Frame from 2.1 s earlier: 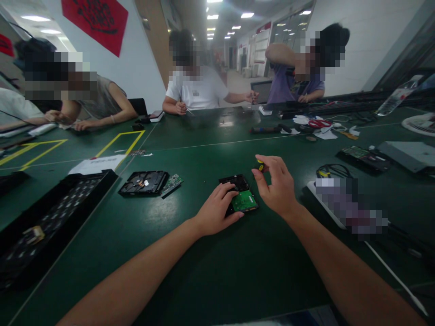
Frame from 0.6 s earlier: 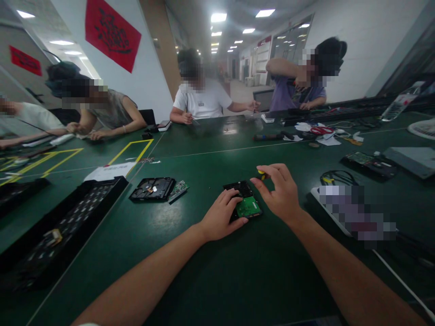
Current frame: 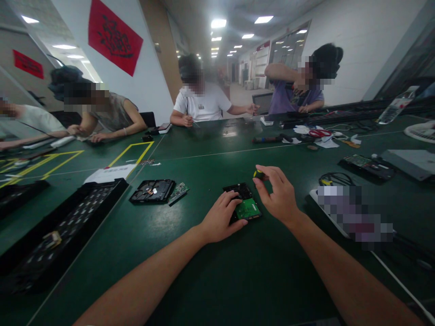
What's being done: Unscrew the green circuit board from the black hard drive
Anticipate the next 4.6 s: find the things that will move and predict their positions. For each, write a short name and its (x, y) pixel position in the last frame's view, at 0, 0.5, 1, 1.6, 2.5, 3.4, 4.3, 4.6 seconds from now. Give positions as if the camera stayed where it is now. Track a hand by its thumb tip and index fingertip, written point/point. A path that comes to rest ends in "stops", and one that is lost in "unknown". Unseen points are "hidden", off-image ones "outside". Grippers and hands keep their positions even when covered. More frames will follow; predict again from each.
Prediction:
yellow and black screwdriver: (258, 175) (261, 177) (258, 178) (251, 183) (259, 176) (264, 184) stops
right hand: (258, 180)/(255, 167) (254, 182)/(256, 171) (254, 182)/(254, 171) (245, 191)/(246, 180) (258, 180)/(255, 170) (270, 171)/(262, 176) (270, 168)/(262, 183) (268, 169)/(262, 180)

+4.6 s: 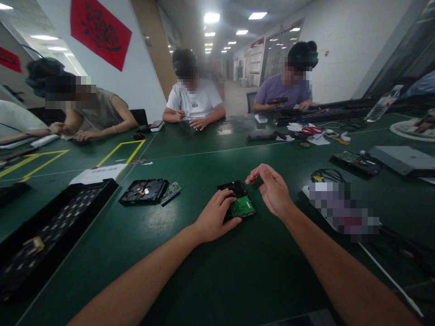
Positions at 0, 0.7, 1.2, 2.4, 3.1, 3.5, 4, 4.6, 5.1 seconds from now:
yellow and black screwdriver: (258, 181) (263, 183) (270, 180) (252, 194) (252, 194) (255, 186) (258, 179) (261, 175) (261, 176)
left hand: (240, 221)/(238, 200) (240, 221)/(239, 200) (240, 222)/(239, 200) (239, 222)/(239, 200) (239, 222)/(239, 201) (239, 222)/(238, 197) (239, 229)/(239, 196) (238, 224)/(234, 196) (231, 216)/(229, 208)
right hand: (262, 165)/(256, 177) (269, 163)/(259, 182) (268, 161)/(268, 178) (248, 194)/(246, 195) (248, 194)/(247, 195) (249, 186)/(250, 186) (255, 181)/(254, 177) (252, 174)/(254, 170) (252, 175)/(254, 170)

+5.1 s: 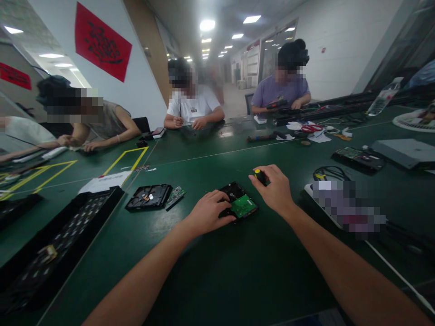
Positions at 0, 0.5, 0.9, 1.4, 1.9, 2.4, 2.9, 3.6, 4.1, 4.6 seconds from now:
yellow and black screwdriver: (262, 177) (261, 177) (261, 176) (261, 177) (260, 174) (260, 173) (259, 174) (259, 173) (261, 172) (252, 172)
left hand: (234, 218)/(232, 210) (238, 222)/(238, 212) (241, 227)/(243, 217) (243, 231)/(246, 208) (242, 230)/(246, 207) (243, 230)/(246, 208) (242, 228)/(245, 210) (241, 221)/(241, 202) (243, 227)/(242, 204) (241, 226)/(242, 204)
right hand: (253, 176)/(254, 171) (253, 176)/(254, 171) (252, 176)/(253, 172) (252, 176)/(254, 171) (250, 176)/(254, 165) (251, 175)/(255, 165) (250, 176)/(253, 166) (250, 176)/(256, 163) (250, 176)/(262, 165) (253, 177)/(249, 160)

